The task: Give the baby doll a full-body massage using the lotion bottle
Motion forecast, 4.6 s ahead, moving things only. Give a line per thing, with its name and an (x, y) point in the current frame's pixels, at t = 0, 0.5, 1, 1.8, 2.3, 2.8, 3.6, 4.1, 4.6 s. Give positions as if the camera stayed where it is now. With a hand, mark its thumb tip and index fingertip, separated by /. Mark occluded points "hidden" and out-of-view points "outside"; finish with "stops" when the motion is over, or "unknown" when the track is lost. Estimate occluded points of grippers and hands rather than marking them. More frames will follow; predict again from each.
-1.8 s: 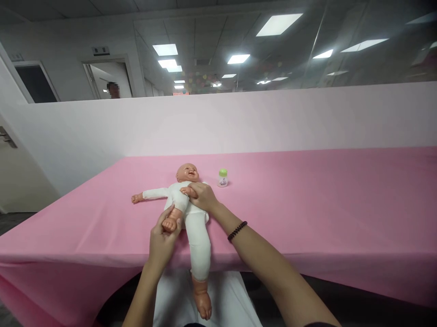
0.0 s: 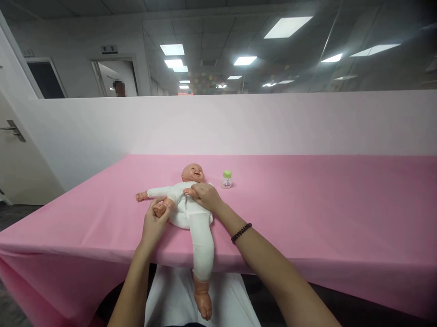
left hand: (172, 204)/(168, 199) (140, 228)/(135, 222) (141, 257)/(134, 252) (180, 214)/(177, 207) (156, 248)/(150, 241) (149, 257)/(143, 252) (184, 209)/(179, 201) (157, 252)/(149, 246) (152, 244)/(144, 238)
right hand: (190, 193)/(191, 192) (215, 172)/(218, 169) unknown

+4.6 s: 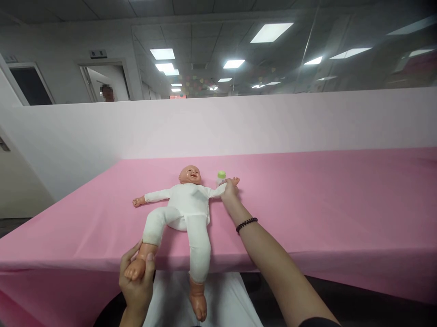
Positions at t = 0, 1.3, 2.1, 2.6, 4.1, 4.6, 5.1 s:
left hand: (148, 251)/(140, 245) (145, 249)/(137, 242) (163, 222)/(155, 217) (174, 212)/(168, 206) unknown
right hand: (225, 176)/(226, 175) (226, 181)/(227, 179) (196, 184)/(196, 180) (189, 194)/(186, 189) (239, 181)/(253, 174) unknown

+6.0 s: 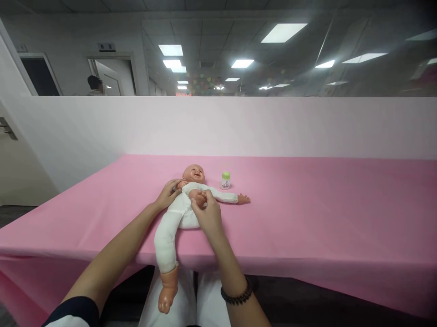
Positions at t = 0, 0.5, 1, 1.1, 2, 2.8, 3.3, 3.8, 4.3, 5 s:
right hand: (194, 200)/(198, 199) (219, 266)/(232, 267) (209, 261)/(217, 261) (205, 233)/(218, 222) (210, 235)/(210, 222) (206, 233)/(209, 229) (185, 203)/(188, 203) (214, 261)/(220, 255) (209, 259)/(216, 251) (196, 216)/(201, 206)

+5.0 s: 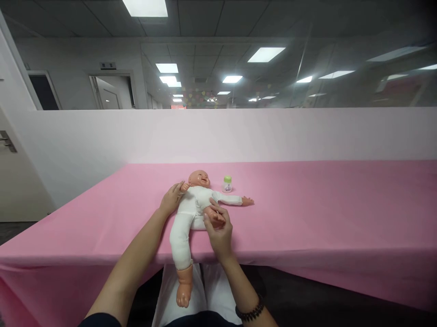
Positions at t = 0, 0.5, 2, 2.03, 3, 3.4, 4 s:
left hand: (183, 193)/(184, 181) (171, 185)/(162, 180) (169, 186)/(157, 180) (168, 186)/(156, 181) (186, 197)/(193, 191) (177, 189)/(172, 175) (173, 187)/(164, 179)
right hand: (206, 215)/(210, 206) (220, 265)/(226, 259) (224, 257)/(232, 251) (224, 262)/(233, 257) (200, 216)/(207, 209) (215, 242)/(221, 237) (218, 255)/(226, 249)

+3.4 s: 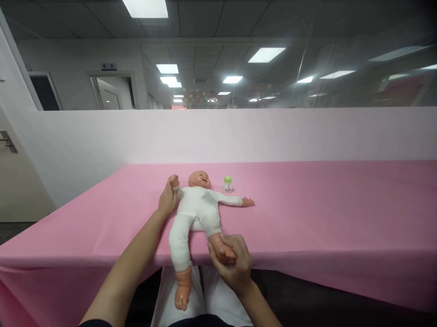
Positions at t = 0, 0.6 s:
left hand: (176, 190)/(171, 176) (172, 189)/(163, 180)
right hand: (214, 244)/(220, 239) (217, 258)/(225, 251)

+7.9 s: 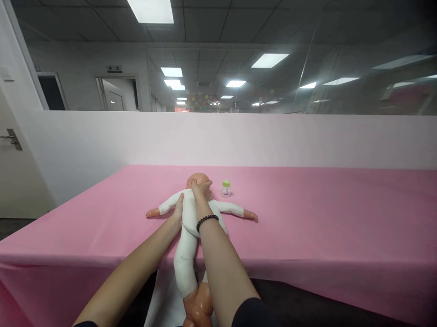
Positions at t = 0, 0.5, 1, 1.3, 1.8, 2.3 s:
right hand: (194, 180)/(208, 183) (194, 178)/(206, 181) (193, 180)/(205, 177) (201, 190)/(197, 188) (204, 194)/(201, 190) (201, 194)/(200, 194)

